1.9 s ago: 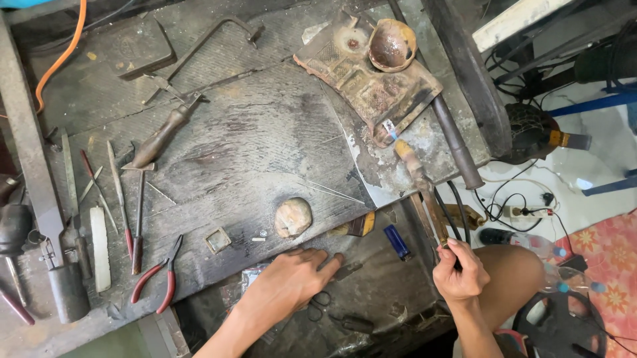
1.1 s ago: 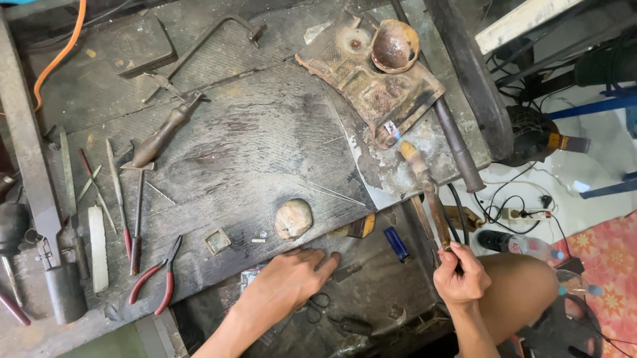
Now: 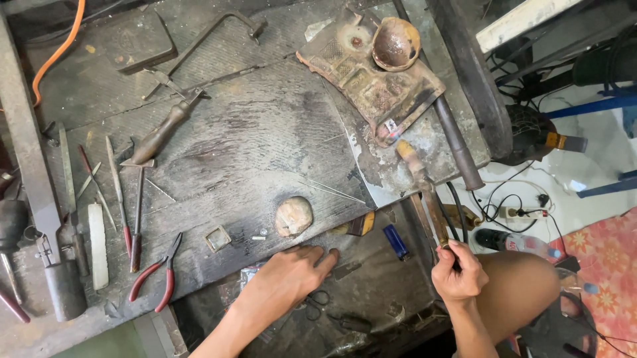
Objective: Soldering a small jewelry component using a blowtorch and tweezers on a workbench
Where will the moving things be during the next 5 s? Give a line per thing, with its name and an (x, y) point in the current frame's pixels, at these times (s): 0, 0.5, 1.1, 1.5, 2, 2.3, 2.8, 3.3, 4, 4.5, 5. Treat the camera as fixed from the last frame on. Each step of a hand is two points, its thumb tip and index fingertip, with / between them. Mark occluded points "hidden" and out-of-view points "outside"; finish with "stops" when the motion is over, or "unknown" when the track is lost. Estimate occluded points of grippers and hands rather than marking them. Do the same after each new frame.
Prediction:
left hand: (305, 271)/(324, 261) (306, 270)/(323, 264) (309, 271)/(324, 261) (308, 270)/(324, 261) (309, 270)/(324, 261) (311, 269)/(328, 260) (319, 260)/(341, 251) (310, 256)/(338, 248) (314, 263)/(335, 248) stops

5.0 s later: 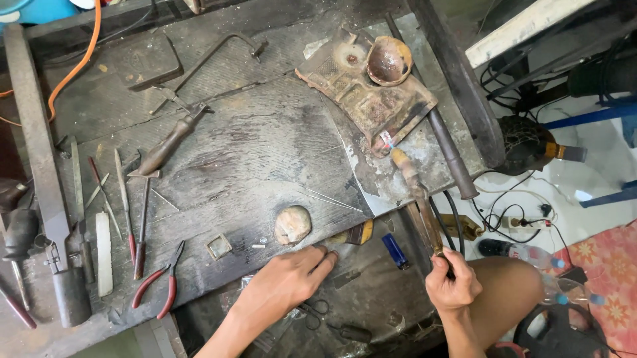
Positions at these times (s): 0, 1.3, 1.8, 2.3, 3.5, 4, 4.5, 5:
right hand: (439, 258)/(450, 253) (443, 261)/(450, 253) (446, 259)/(453, 253) (447, 259)/(453, 252) (452, 258)/(458, 251) stops

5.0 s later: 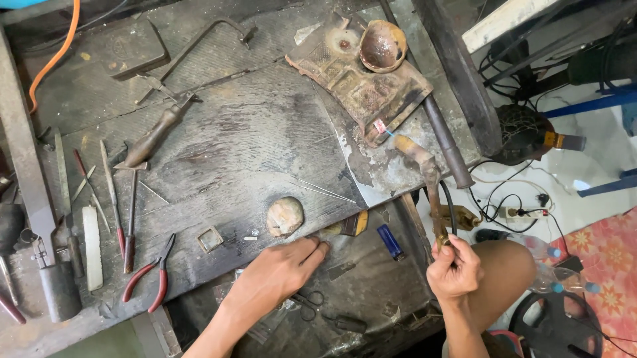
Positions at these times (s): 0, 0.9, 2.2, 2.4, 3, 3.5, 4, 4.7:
brass gas blowtorch: (433, 195) (432, 194) (432, 194) (431, 195) (432, 196) (431, 196) (449, 192) (450, 12)
right hand: (449, 248)/(454, 238) (450, 249)/(454, 239) (449, 249)/(454, 239) (448, 250)/(453, 241) (449, 250)/(453, 240) (448, 249)/(453, 239) (473, 233)/(478, 239) (465, 46)/(472, 44)

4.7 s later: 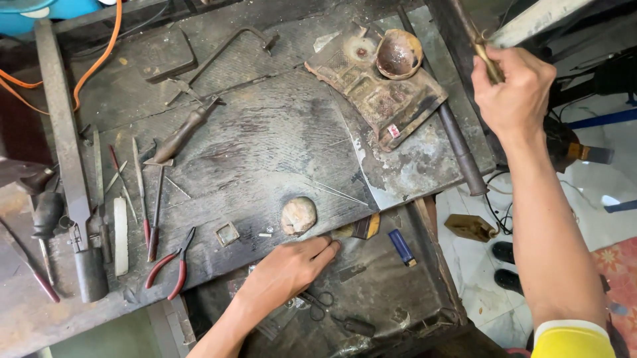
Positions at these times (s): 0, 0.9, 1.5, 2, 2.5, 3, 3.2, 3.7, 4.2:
metal tweezers: (340, 194) (328, 190) (396, 207) (416, 176) (417, 160) (425, 158) (430, 152) (432, 144) (426, 144)
left hand: (313, 260)/(334, 244) (314, 258)/(325, 261) (346, 294)/(350, 293) (341, 293)/(355, 288) (339, 286)/(348, 282) (335, 283)/(344, 278) (333, 284)/(343, 277) (326, 278)/(337, 275) (329, 280)/(336, 280)
right hand: (480, 55)/(487, 53) (345, 203)/(335, 189) (390, 209)/(397, 203) (411, 178)/(419, 175) (412, 158)/(419, 160) (422, 158)/(429, 160) (426, 151)/(435, 151) (427, 139)/(433, 142) (420, 142)/(427, 149)

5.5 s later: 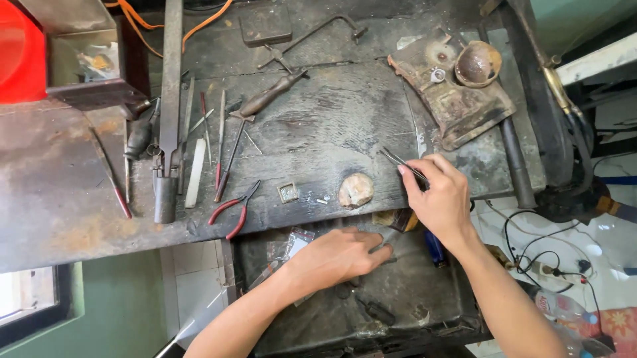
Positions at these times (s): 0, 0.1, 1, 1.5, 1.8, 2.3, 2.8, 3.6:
metal tweezers: (404, 166) (403, 165) (468, 90) (459, 86) (427, 108) (214, 95) (12, 23) (36, 47)
small silver ring: (438, 75) (438, 75) (438, 75) (435, 76) (390, 88) (145, 93) (4, 36) (31, 54)
left hand: (372, 257)/(374, 256) (374, 258)/(374, 256) (374, 270)/(375, 259) (363, 257)/(373, 260) (352, 268)/(361, 267) (326, 268)/(347, 263) (339, 268)/(349, 258) (336, 268)/(340, 266)
right hand: (402, 167)/(407, 165) (401, 167)/(406, 165) (463, 92)/(468, 93) (456, 86)/(458, 93) (427, 105)/(428, 112) (203, 91)/(213, 103) (11, 8)/(29, 22) (45, 32)/(42, 37)

